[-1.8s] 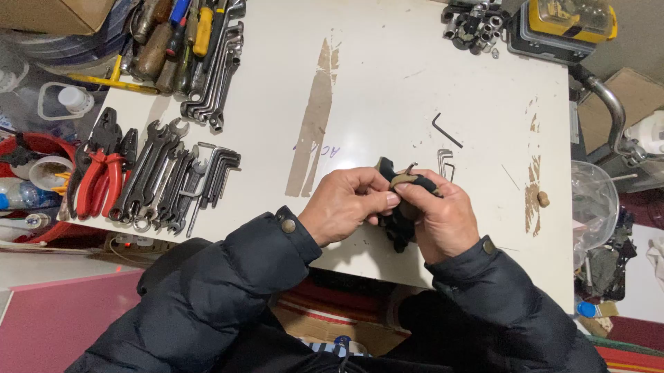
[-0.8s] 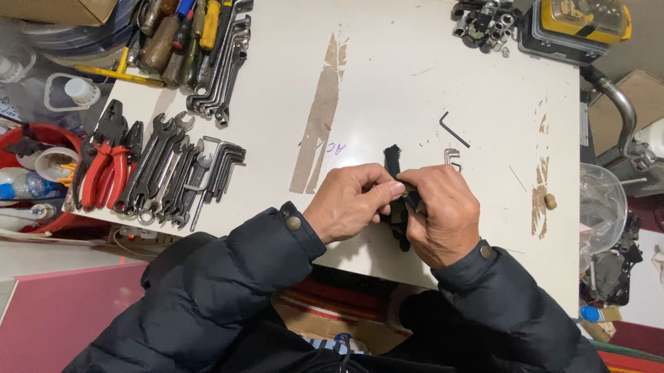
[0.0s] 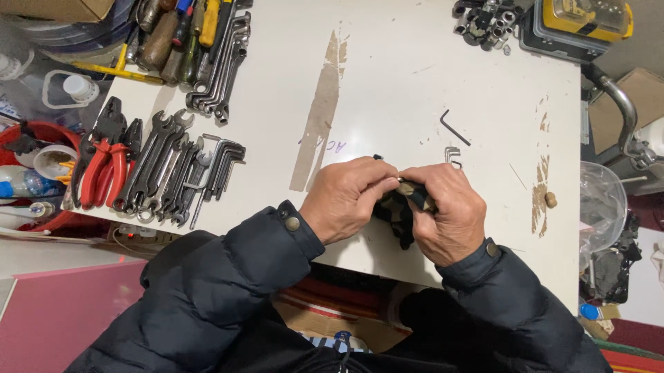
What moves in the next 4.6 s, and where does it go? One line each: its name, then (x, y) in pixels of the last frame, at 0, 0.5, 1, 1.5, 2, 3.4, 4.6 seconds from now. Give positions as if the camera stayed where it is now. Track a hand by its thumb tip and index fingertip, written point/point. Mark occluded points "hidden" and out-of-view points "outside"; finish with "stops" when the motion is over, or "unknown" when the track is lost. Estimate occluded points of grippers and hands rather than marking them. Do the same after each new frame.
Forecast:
camouflage cloth: (399, 207) (401, 205) (400, 206) (401, 209) (402, 208) (416, 199) (410, 203)
small silver hex key: (399, 179) (397, 169) (397, 172) hidden hidden (412, 172) (409, 174)
left hand: (394, 174)/(401, 179) (388, 165)/(397, 170) (388, 164)/(400, 169) (393, 173)/(386, 194) (389, 174)/(379, 194) (394, 177)/(398, 193) (392, 176)/(404, 176)
right hand: (409, 189)/(397, 178) (411, 184)/(405, 174) (408, 184)/(405, 173) (404, 187)/(398, 179) (407, 188)/(402, 179) (433, 166)/(435, 153) (436, 162)/(432, 165)

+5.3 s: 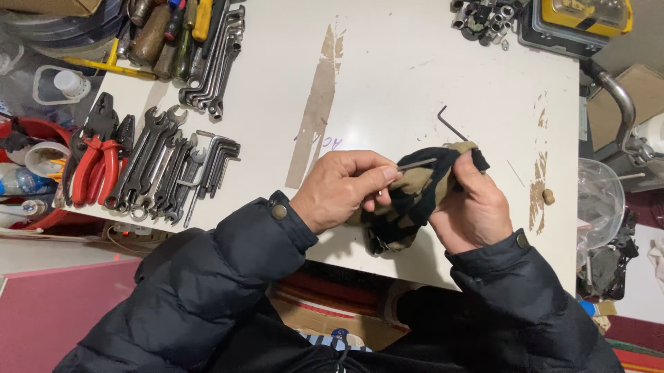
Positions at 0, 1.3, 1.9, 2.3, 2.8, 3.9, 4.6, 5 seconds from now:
camouflage cloth: (415, 195) (403, 225) (407, 210) (407, 210) (407, 209) (403, 210) (388, 196) (391, 209)
small silver hex key: (414, 165) (369, 210) (273, 183) (239, 173) (236, 165) hidden (239, 184) (239, 184)
left hand: (393, 173)/(402, 175) (405, 197)/(400, 191) (296, 155)/(300, 155) (237, 171)/(229, 186) (222, 169)/(227, 170) (221, 259)/(222, 254) (181, 295)/(186, 286) (163, 298)/(170, 287)
right hand: (459, 153)/(436, 160) (419, 194)/(411, 190) (437, 162)/(433, 163) (433, 163)/(432, 162) (431, 163)/(430, 162) (408, 221)/(408, 192) (388, 232)/(389, 195) (389, 254)/(388, 199)

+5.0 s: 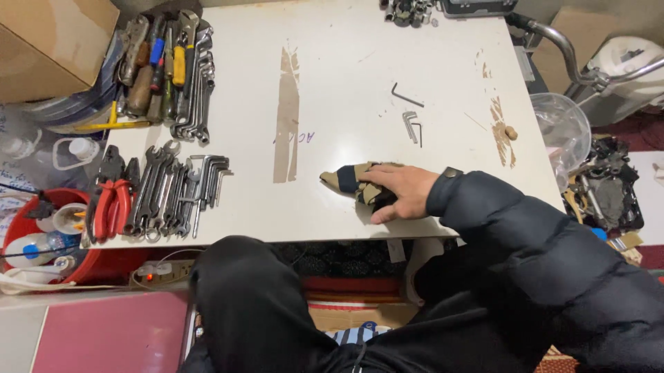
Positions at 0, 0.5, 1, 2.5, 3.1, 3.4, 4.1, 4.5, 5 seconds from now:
camouflage cloth: (363, 183) (379, 190) (379, 190) (379, 190) (379, 190) (379, 190) (369, 196) (380, 187) (347, 168)
silver hex key: (408, 125) (408, 125) (408, 125) (393, 128) (394, 132) (377, 128) (290, 131) (305, 144) (308, 148)
left hand: (191, 337)/(196, 326) (141, 239)/(150, 228) (330, 175)/(338, 172) (336, 175)/(336, 175) (336, 176)/(337, 176) (337, 162)/(343, 167) (314, 143)/(325, 148) (328, 158)/(336, 164) (329, 169)/(331, 176)
right hand: (370, 221)/(359, 176) (410, 148)/(413, 146) (411, 145)/(415, 140) (405, 144)/(405, 143) (407, 153)/(410, 154) (393, 144)/(399, 134) (345, 195)/(353, 165) (358, 164)/(365, 158) (333, 150)/(333, 139)

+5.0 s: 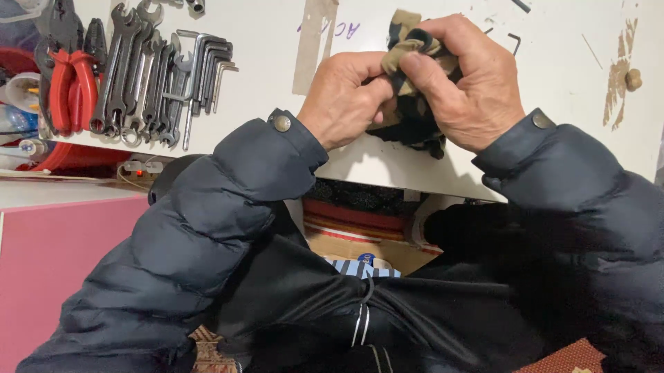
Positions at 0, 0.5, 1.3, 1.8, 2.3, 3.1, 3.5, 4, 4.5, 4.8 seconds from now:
camouflage cloth: (415, 88) (423, 101) (422, 100) (428, 105) (424, 114) (418, 122) (426, 113) (434, 112) (421, 117) (421, 119)
silver hex key: (408, 52) (419, 60) (415, 42) (417, 57) (408, 33) (415, 47) (418, 54) (427, 61) (400, 24) (406, 29)
left hand: (390, 84)/(393, 98) (412, 72)/(415, 90) (405, 59)/(414, 78) (410, 65)/(418, 81) (398, 57)/(410, 69) (408, 78)/(414, 87) (410, 70)/(419, 82) (412, 78)/(426, 83) (392, 51)/(408, 56) (409, 71)/(423, 72)
right hand: (410, 56)/(413, 35) (448, 25)/(441, 29) (466, 21)/(473, 16) (446, 37)/(477, 38) (471, 21)/(481, 24) (419, 57)/(420, 46) (449, 30)/(454, 23) (455, 22)/(467, 30) (435, 42)/(437, 35) (430, 41)/(428, 25)

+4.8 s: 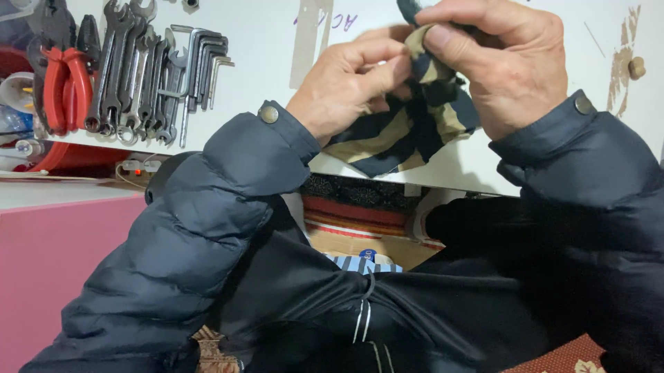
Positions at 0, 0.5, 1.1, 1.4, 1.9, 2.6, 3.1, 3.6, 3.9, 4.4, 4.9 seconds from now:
camouflage cloth: (420, 112) (422, 107) (409, 105) (435, 92) (428, 91) (417, 107) (419, 117) (435, 104) (423, 104) (425, 97) (428, 95)
silver hex key: (403, 19) (412, 27) (361, 13) (382, 5) (392, 27) (406, 55) (411, 63) (430, 47) (422, 19) (416, 53) (410, 53)
left hand: (407, 63)/(421, 64) (403, 53)/(415, 60) (361, 12)/(377, 15) (380, 31)/(393, 40) (402, 61)/(414, 76) (402, 65)/(411, 83) (405, 74)/(417, 86) (408, 76)/(422, 78) (403, 60)/(408, 53) (410, 73)/(413, 73) (407, 64)/(412, 65)
right hand: (429, 31)/(426, 15) (469, 6)/outside (455, 72)/(450, 67) (490, 6)/outside (433, 40)/(452, 19) (439, 43)/(434, 35) (446, 58)/(452, 61) (471, 29)/(451, 18) (436, 55)/(422, 38) (441, 27)/(437, 19) (431, 33)/(433, 34)

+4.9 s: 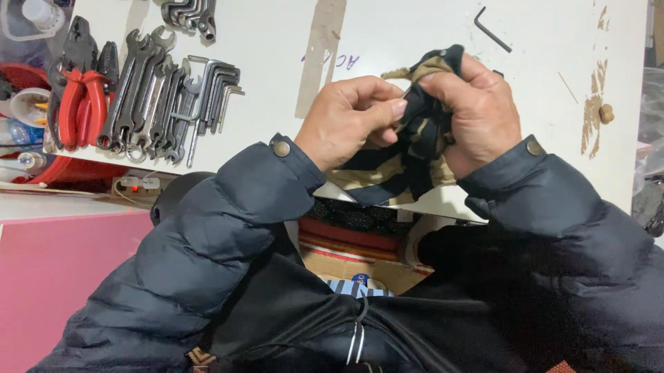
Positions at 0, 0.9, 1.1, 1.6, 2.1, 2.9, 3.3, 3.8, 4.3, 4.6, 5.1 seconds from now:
camouflage cloth: (420, 133) (422, 131) (413, 138) (414, 141) (419, 140) (426, 138) (427, 135) (415, 151) (422, 139) stops
silver hex key: (405, 95) (407, 93) (427, 63) (428, 61) (429, 63) (412, 104) (413, 79) (407, 119) (409, 102) (407, 109) (412, 106)
left hand: (402, 105)/(406, 106) (401, 103)/(409, 101) (399, 103)/(402, 105) (400, 108)/(409, 111) (401, 111)/(408, 114) (406, 121)/(416, 114) (402, 107)/(411, 109) (406, 123)/(418, 123) (401, 114)/(413, 111) (403, 116)/(414, 116) (406, 118)/(414, 118)
right hand: (423, 81)/(425, 81) (430, 75)/(428, 70) (413, 92)/(414, 88) (412, 94)/(416, 92) (415, 98)/(415, 94) (430, 90)/(432, 88) (451, 81)/(450, 75) (438, 95)/(431, 81) (437, 94)/(439, 70) (428, 93)/(426, 77) (422, 92)/(419, 73)

